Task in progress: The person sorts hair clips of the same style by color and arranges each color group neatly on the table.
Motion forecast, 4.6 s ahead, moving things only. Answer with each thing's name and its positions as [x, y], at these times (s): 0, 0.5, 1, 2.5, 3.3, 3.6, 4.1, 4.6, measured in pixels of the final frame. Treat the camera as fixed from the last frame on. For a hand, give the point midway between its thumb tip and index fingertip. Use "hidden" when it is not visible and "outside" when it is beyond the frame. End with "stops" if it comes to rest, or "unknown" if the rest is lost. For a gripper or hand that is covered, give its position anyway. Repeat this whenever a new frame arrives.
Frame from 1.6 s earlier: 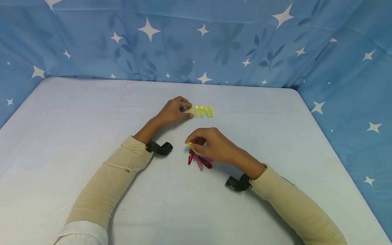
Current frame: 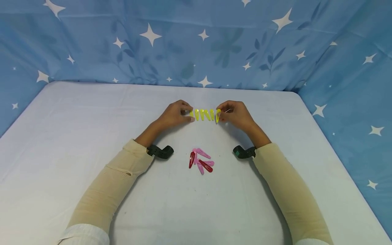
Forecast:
left hand: [196, 114] [196, 114] [196, 114] [196, 111] [196, 121] [199, 136] [198, 150] [199, 152]
right hand: [221, 112] [221, 111] [221, 111] [222, 106] [215, 120] [210, 131] [206, 146] [205, 152]

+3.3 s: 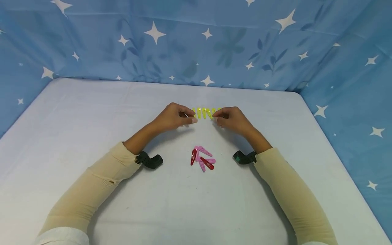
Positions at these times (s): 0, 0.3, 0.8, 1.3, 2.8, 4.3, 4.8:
pink hair clip: [197, 154] [197, 154] [197, 154] [197, 154] [194, 139] [193, 128] [193, 128]
pink hair clip: [205, 151] [205, 151] [205, 151] [204, 151] [207, 143] [200, 128] [200, 128]
left hand: [198, 119] [201, 134] [200, 148] [201, 150] [200, 134] [198, 124] [197, 125]
right hand: [217, 119] [212, 129] [208, 144] [207, 150] [210, 142] [203, 125] [203, 125]

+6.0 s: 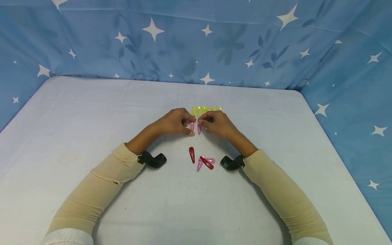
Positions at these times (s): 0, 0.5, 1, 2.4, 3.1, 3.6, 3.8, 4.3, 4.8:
pink hair clip: [209, 161] [209, 161] [209, 161] [209, 161] [208, 159] [208, 157] [209, 154] [208, 147] [211, 142]
right hand: [202, 122] [203, 121] [204, 120] [210, 157] [210, 161] [210, 158] [210, 158] [209, 150] [211, 142]

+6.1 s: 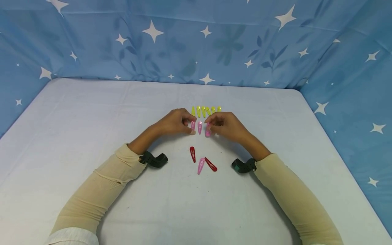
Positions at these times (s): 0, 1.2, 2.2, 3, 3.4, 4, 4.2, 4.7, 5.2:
pink hair clip: [201, 165] [201, 165] [201, 165] [201, 165] [201, 165] [200, 167] [201, 166] [200, 161] [210, 151]
right hand: [211, 126] [209, 124] [212, 125] [204, 156] [202, 165] [202, 166] [202, 167] [205, 161] [208, 146]

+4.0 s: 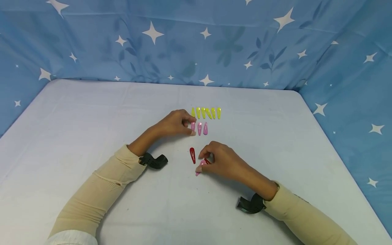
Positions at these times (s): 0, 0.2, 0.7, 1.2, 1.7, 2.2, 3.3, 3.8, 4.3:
pink hair clip: [200, 167] [201, 167] [200, 162] [209, 152] [210, 150] [215, 137] [212, 127] stops
right hand: [202, 166] [202, 168] [205, 162] [207, 147] [210, 145] [217, 132] [214, 122] [215, 120] [218, 123]

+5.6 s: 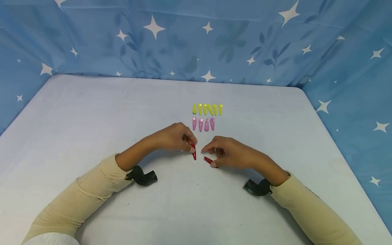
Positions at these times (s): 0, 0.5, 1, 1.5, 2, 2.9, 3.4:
red hair clip: [194, 151] [196, 151] [188, 146] [189, 140] [194, 140] stops
red hair clip: [210, 161] [210, 159] [209, 159] [210, 152] [202, 141] stops
left hand: [197, 149] [197, 149] [196, 140] stops
right hand: [210, 160] [211, 161] [209, 158] [211, 152] [204, 139] stops

